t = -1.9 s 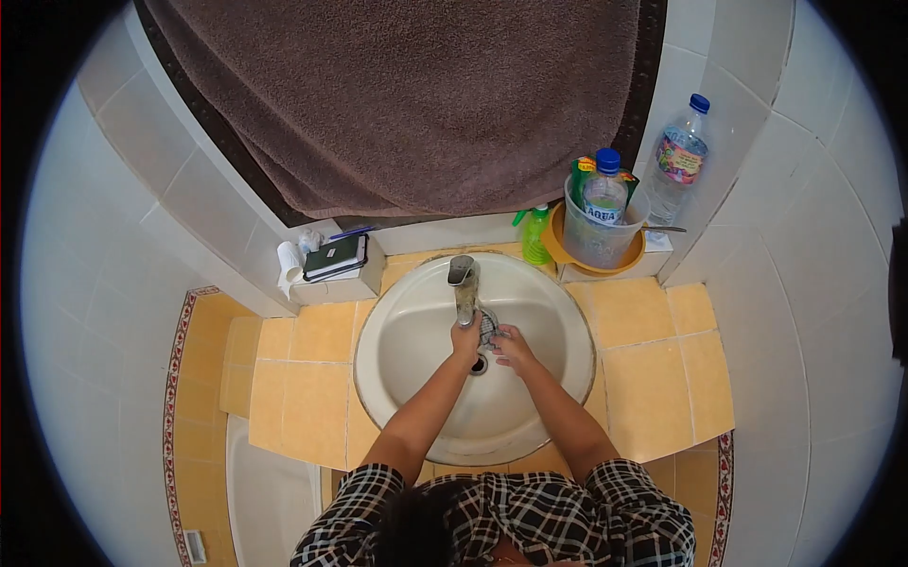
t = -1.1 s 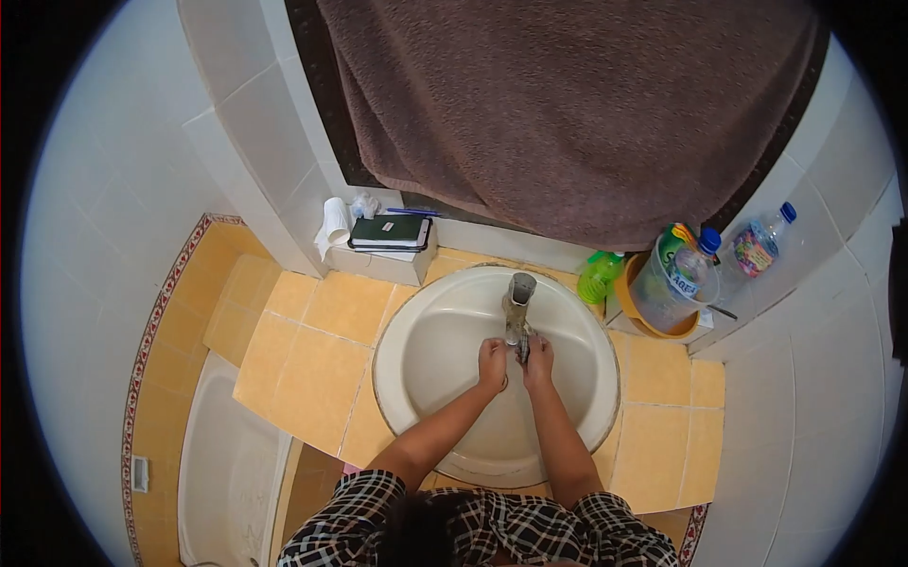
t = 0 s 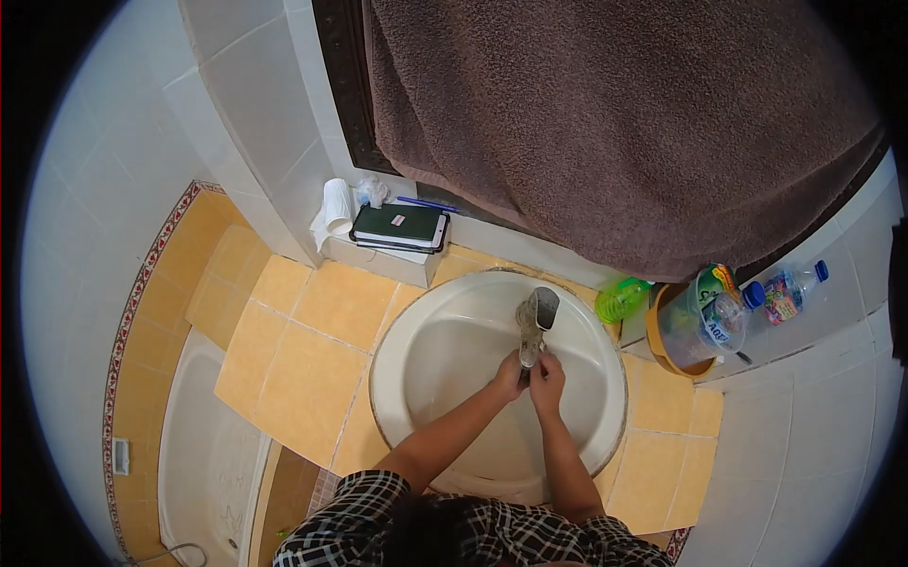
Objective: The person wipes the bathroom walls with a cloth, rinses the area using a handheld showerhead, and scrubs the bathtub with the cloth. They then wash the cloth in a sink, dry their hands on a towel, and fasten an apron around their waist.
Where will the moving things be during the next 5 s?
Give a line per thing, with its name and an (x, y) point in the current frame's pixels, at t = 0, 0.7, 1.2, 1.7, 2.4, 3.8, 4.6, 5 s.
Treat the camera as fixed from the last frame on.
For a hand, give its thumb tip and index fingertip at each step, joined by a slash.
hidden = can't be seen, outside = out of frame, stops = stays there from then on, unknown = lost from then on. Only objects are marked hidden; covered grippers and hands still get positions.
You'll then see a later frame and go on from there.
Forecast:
grey striped cloth: (526, 373) hidden hidden (513, 401) (581, 436) (703, 456) (669, 452) (669, 452)
brown towel: (610, 125) (610, 125) (610, 125) (610, 125) (610, 125) (610, 125) (610, 125) (666, 66)
left hand: (535, 348)/(537, 349) (536, 356)/(534, 358) (516, 367)/(512, 382) (514, 386)/(512, 397) (574, 478)/(584, 456) (720, 464)/(720, 459) (549, 225)/(531, 231) (534, 207)/(542, 214)
right hand: (536, 359)/(535, 352) (544, 330)/(537, 313) (556, 365)/(557, 350) (526, 392)/(520, 391) (605, 464)/(606, 460) (747, 483)/(752, 479) (650, 255)/(612, 249) (662, 233)/(636, 216)

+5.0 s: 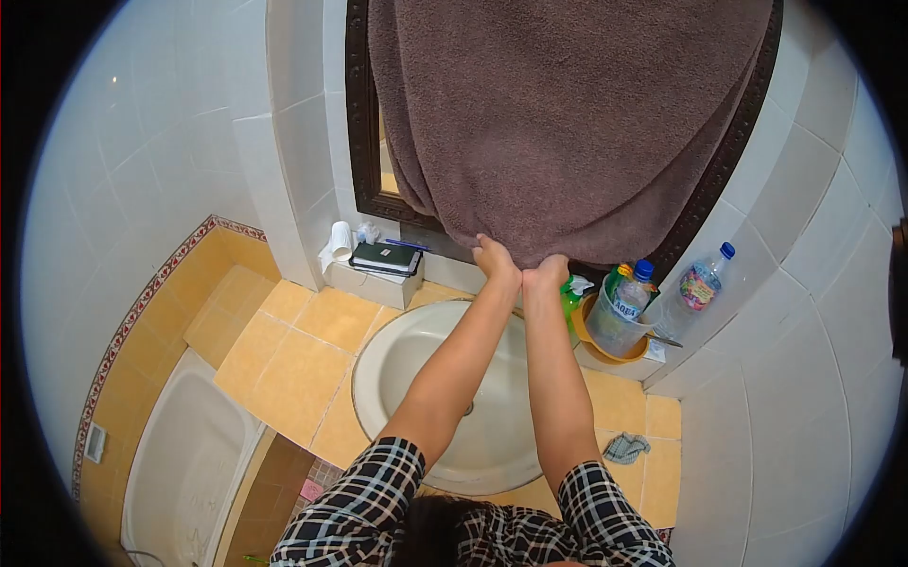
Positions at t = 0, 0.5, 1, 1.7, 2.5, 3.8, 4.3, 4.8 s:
brown towel: (553, 128) (558, 123) (538, 122) (297, 376) stops
left hand: (473, 229)/(484, 241) (470, 225)/(491, 232) (481, 228)/(491, 248) outside outside outside outside outside
right hand: (569, 243)/(553, 238) (565, 231)/(542, 225) (560, 245)/(543, 241) (341, 543)/(339, 537) (311, 555)/(312, 559) outside outside outside

